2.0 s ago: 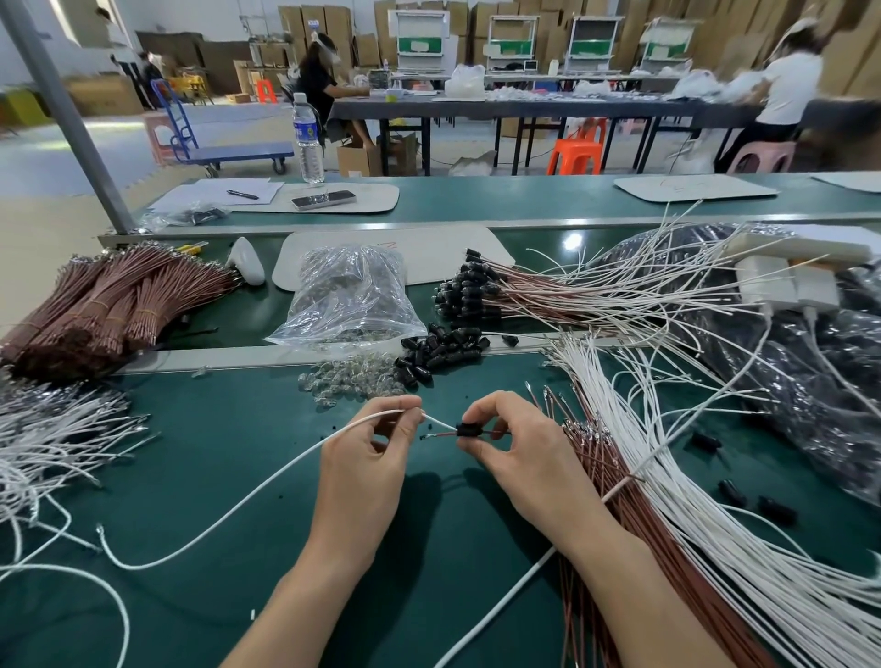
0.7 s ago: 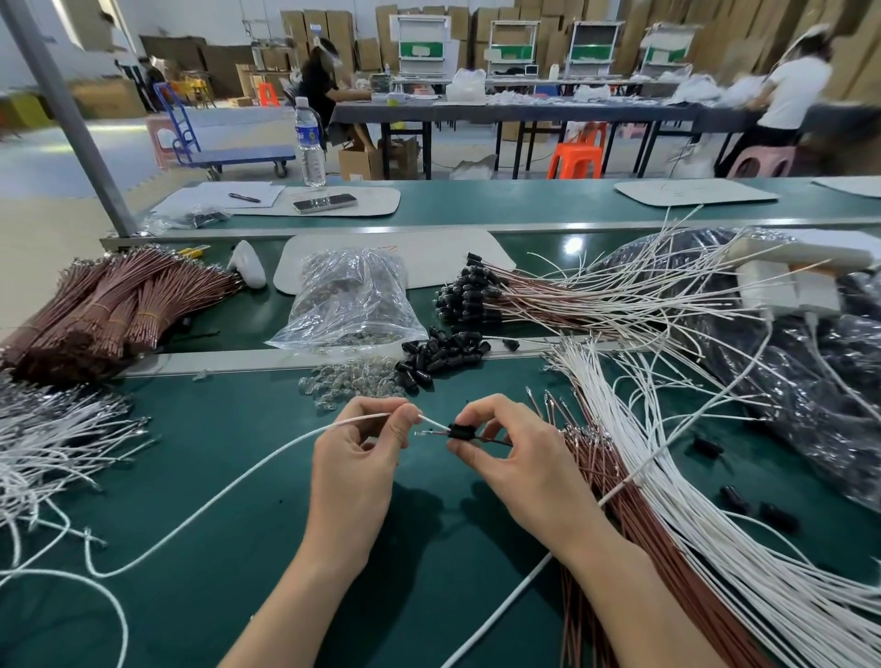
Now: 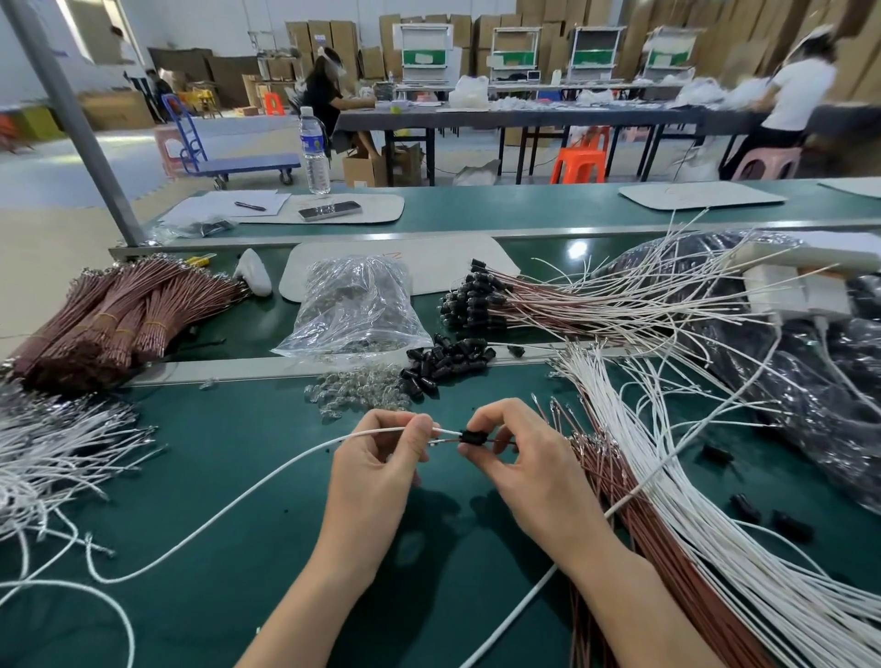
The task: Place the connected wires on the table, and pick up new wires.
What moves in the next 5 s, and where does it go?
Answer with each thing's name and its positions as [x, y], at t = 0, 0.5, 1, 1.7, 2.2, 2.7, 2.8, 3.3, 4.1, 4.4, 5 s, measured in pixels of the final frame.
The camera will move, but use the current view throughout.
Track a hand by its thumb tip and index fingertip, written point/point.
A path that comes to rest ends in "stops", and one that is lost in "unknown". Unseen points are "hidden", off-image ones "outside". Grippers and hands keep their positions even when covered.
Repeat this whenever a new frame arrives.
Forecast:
black connector: [474, 438] [468, 438] [466, 440] [479, 481] [476, 477] [478, 477] [477, 476] [489, 445] [461, 435] [462, 433] [454, 432]
white wire: [248, 492] [264, 501] [265, 500] [265, 507] [257, 509] [254, 500] [255, 500] [252, 510] [262, 524] stops
brown wire: [502, 442] [497, 443] [495, 447] [462, 488] [458, 482] [458, 482] [459, 479] [472, 467] [491, 449] stops
left hand: [423, 417]/[425, 427] [434, 427]/[447, 439] [439, 430]/[451, 447] [409, 414]/[424, 423] [419, 421]/[433, 433] [419, 421]/[431, 432] [418, 420]/[432, 429] [408, 412]/[423, 422] [418, 422]/[427, 421] [419, 421]/[427, 420] [426, 425]/[439, 449]
right hand: [458, 451]/[472, 434] [451, 451]/[467, 434] [446, 452]/[464, 433] [462, 430]/[460, 410] [459, 432]/[461, 437] [465, 428]/[464, 441] [463, 425]/[461, 441] [491, 405]/[477, 413] [460, 444]/[460, 399] [460, 442]/[459, 397] [458, 444]/[453, 404]

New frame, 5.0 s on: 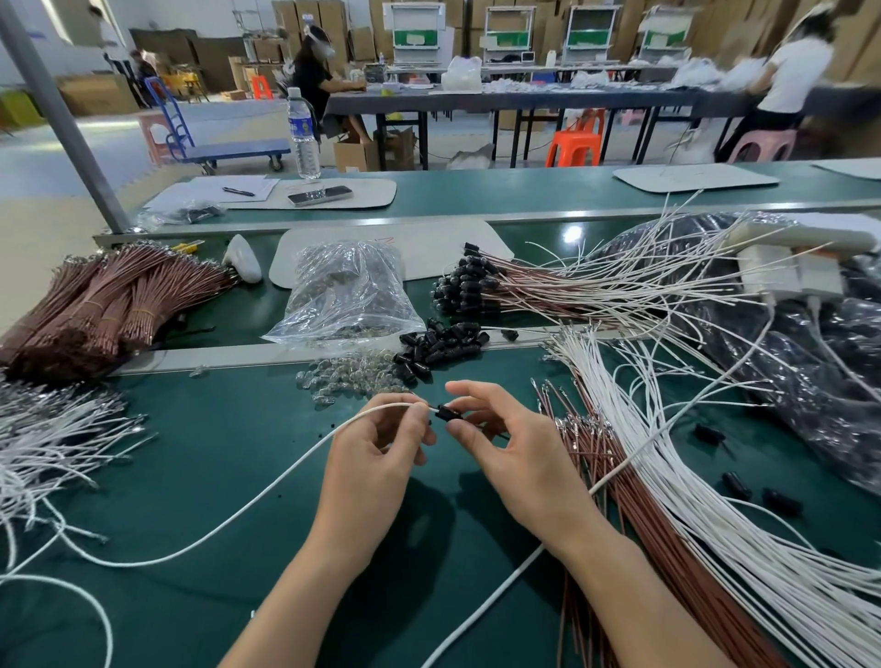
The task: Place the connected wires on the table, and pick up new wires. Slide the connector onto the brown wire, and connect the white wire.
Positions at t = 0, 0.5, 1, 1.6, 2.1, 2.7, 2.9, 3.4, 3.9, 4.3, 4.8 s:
black connector: [447, 413] [446, 409] [445, 416] [423, 408] [416, 392] [508, 362] [506, 360] [469, 369] [505, 365] [534, 360] [540, 366]
white wire: [252, 503] [252, 497] [267, 481] [266, 467] [305, 411] [464, 368] [462, 366] [494, 368] [470, 355] [479, 364] [484, 373]
brown wire: [485, 426] [483, 423] [486, 432] [496, 420] [482, 404] [444, 369] [442, 368] [420, 362] [442, 352] [457, 366] [460, 371]
left hand: [419, 407]/[432, 430] [423, 401]/[430, 410] [425, 406]/[429, 418] [409, 394]/[418, 408] [365, 372]/[391, 391] [322, 367]/[340, 375] [320, 365]/[337, 376] [295, 371]/[316, 379] [332, 370]/[353, 378] [360, 382]/[373, 376] [371, 384]/[382, 377]
right hand: [451, 425]/[446, 386] [450, 423]/[446, 378] [448, 427]/[446, 381] [465, 410]/[462, 408] [509, 381]/[513, 390] [624, 334]/[613, 350] [643, 331]/[627, 350] [623, 339]/[570, 345] [534, 356]/[488, 364] [534, 361]/[521, 342] [532, 368]/[528, 346]

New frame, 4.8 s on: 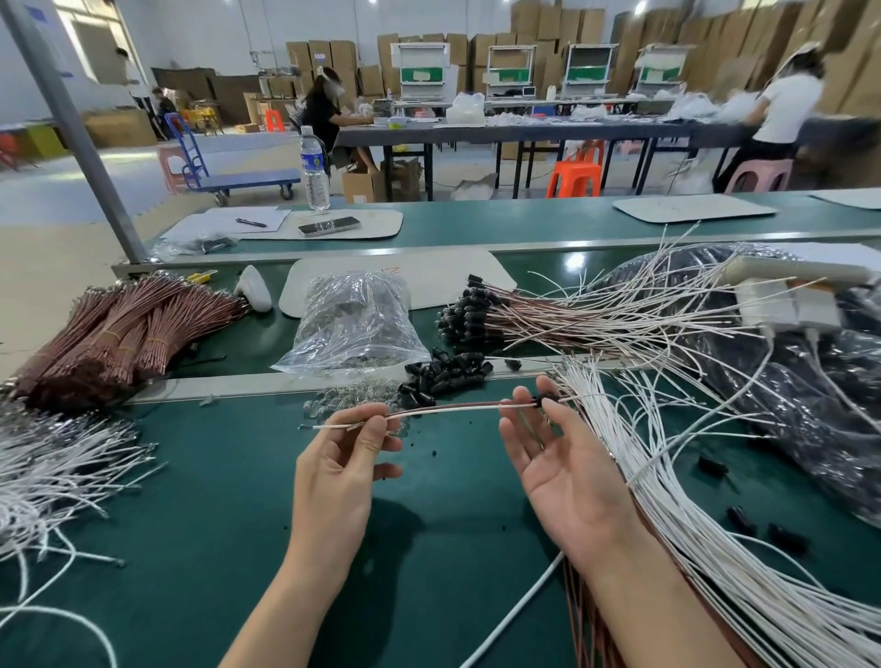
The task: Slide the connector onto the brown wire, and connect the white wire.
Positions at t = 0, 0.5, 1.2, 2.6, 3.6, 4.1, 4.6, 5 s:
black connector: [544, 401] [533, 402] [503, 412] [410, 424] [458, 437] [495, 421] [497, 415] [490, 420]
white wire: [489, 408] [467, 411] [446, 420] [507, 407] [519, 417] [536, 410] [539, 391] [537, 394]
brown wire: [465, 405] [470, 408] [464, 417] [486, 404] [515, 426] [519, 416] [516, 402] [517, 403]
left hand: [378, 418]/[389, 411] [377, 415]/[374, 403] [391, 418]/[404, 405] [396, 424]/[412, 422] [427, 439]/[434, 441] [416, 435]/[421, 446] [424, 445]/[432, 455] [424, 440]/[435, 451]
right hand: [536, 402]/[531, 381] [516, 407]/[513, 381] [490, 420]/[487, 396] [558, 388]/[546, 390] [479, 421]/[472, 416] [481, 425]/[477, 413] [491, 420]/[479, 405] [477, 425]/[464, 402]

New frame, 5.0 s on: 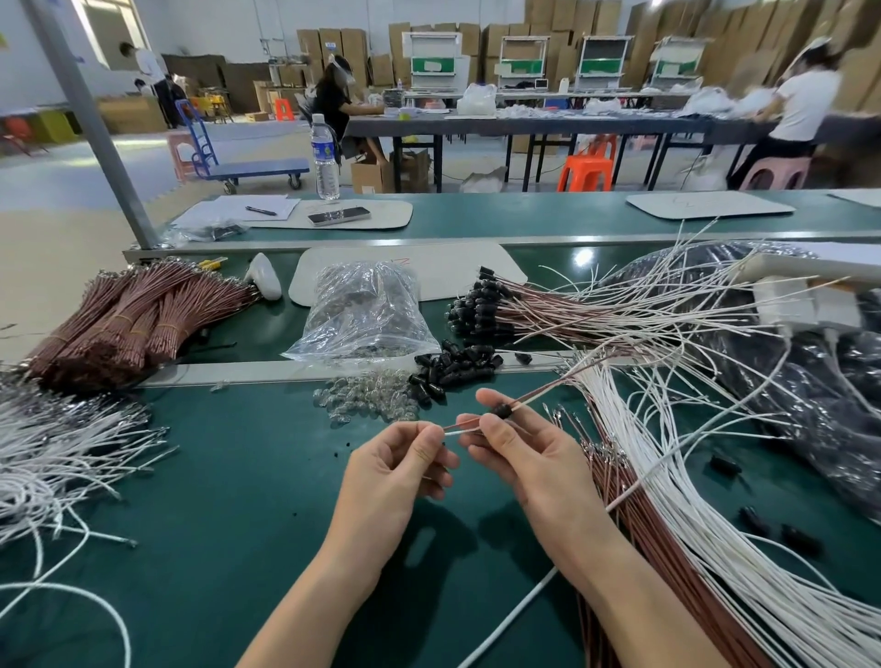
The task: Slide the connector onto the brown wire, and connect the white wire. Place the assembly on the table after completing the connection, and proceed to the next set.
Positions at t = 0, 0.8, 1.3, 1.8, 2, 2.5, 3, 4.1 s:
black connector: [502, 412] [506, 419] [505, 419] [505, 420] [505, 417] [513, 422] [521, 422] [518, 430]
white wire: [551, 387] [565, 408] [564, 409] [563, 413] [564, 415] [577, 434] [582, 434] [591, 455]
brown wire: [530, 395] [554, 408] [553, 408] [552, 410] [550, 409] [564, 423] [568, 423] [574, 439]
left hand: [436, 431]/[446, 442] [439, 428]/[459, 443] [436, 432]/[451, 448] [436, 435]/[451, 442] [440, 436]/[454, 445] [446, 439]/[461, 455] [435, 433]/[459, 444] [450, 443]/[460, 452]
right hand: [490, 417]/[476, 393] [476, 424]/[483, 406] [475, 426]/[483, 393] [476, 426]/[484, 392] [476, 422]/[486, 387] [476, 425]/[473, 404] [476, 429]/[476, 411] [461, 439]/[456, 435]

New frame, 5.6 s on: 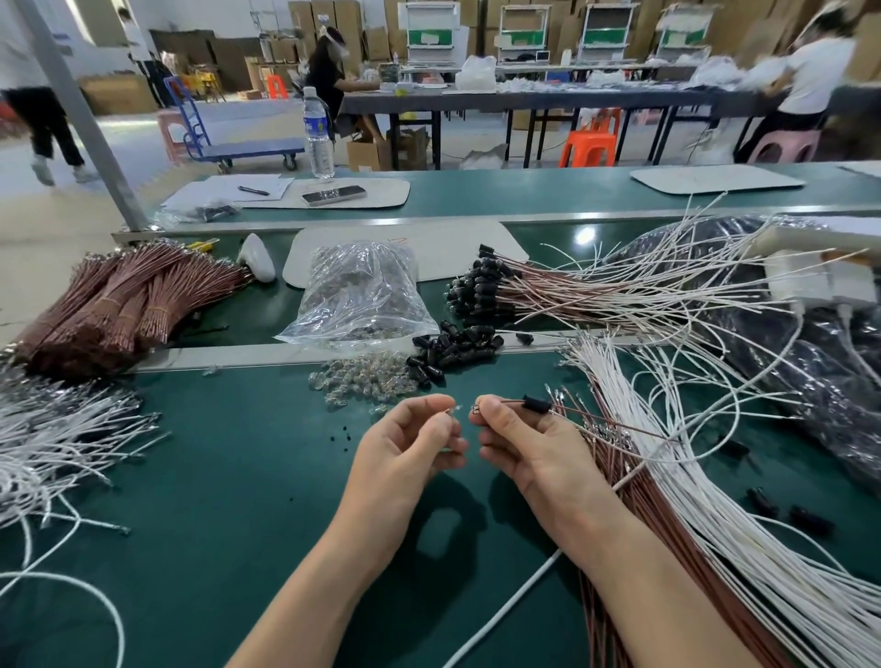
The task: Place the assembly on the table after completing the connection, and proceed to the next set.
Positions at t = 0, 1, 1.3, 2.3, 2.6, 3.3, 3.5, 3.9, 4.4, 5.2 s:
black connector: [535, 405] [533, 404] [532, 404] [527, 407] [524, 407] [507, 397] [501, 400] [476, 414] [472, 420] [432, 428]
white wire: [613, 445] [613, 450] [615, 447] [607, 446] [603, 438] [588, 405] [584, 398] [569, 417] [564, 420] [572, 410]
brown wire: [578, 413] [578, 414] [577, 412] [572, 412] [568, 410] [550, 387] [545, 383] [550, 395] [546, 399] [544, 405]
small clear plastic insert: [453, 409] [464, 411] [464, 411] [463, 425] [460, 427] [454, 421] [454, 422] [457, 423] hidden hidden
left hand: [445, 416]/[459, 404] [452, 417]/[467, 406] [454, 417]/[469, 410] [470, 435]/[466, 420] [465, 436]/[462, 425] [460, 430]/[457, 427] [462, 431]/[458, 428] [464, 436]/[462, 424] [459, 436]/[460, 426] [456, 419]/[456, 430]
right hand: [485, 402]/[471, 403] [482, 401]/[463, 400] [477, 401]/[460, 403] [478, 408]/[461, 420] [474, 410]/[456, 418] [512, 382]/[481, 384] [507, 384]/[472, 386] [486, 392]/[445, 403] [482, 397]/[437, 406] [474, 402]/[465, 413]

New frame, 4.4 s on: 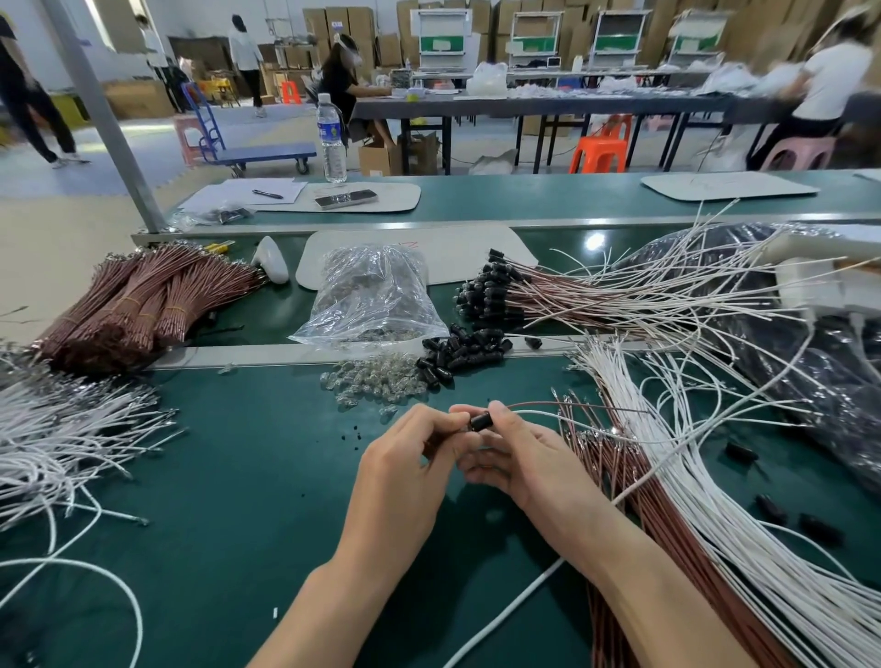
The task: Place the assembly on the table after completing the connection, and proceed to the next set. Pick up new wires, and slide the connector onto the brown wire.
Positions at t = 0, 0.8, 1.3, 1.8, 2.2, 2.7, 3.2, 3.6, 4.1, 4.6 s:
black connector: [480, 421] [441, 428] [437, 419] [435, 423] [438, 429] [449, 413] [393, 393] [428, 271] [497, 255] hidden
white wire: [571, 423] [579, 413] [572, 411] [569, 420] [572, 423] [572, 415] [521, 383] [573, 240] [591, 272] hidden
brown wire: [553, 402] [551, 408] [545, 408] [549, 417] [552, 420] [544, 413] [485, 389] [529, 253] [561, 270] hidden
left hand: [467, 437]/[468, 427] [465, 420]/[464, 431] [456, 416]/[453, 418] [454, 412]/[439, 439] [454, 420]/[435, 458] [461, 418]/[461, 415] [407, 388]/[425, 412] [443, 271]/[455, 272] [494, 251]/[476, 251] [504, 408]/[493, 401]
right hand: [490, 399]/[446, 407] [482, 404]/[473, 414] [492, 401]/[480, 414] [471, 416]/[473, 416] [475, 422]/[473, 424] [482, 410]/[480, 401] [521, 383]/[512, 371] [660, 216]/[642, 204] [640, 266]/[626, 265] [601, 350]/[589, 336]

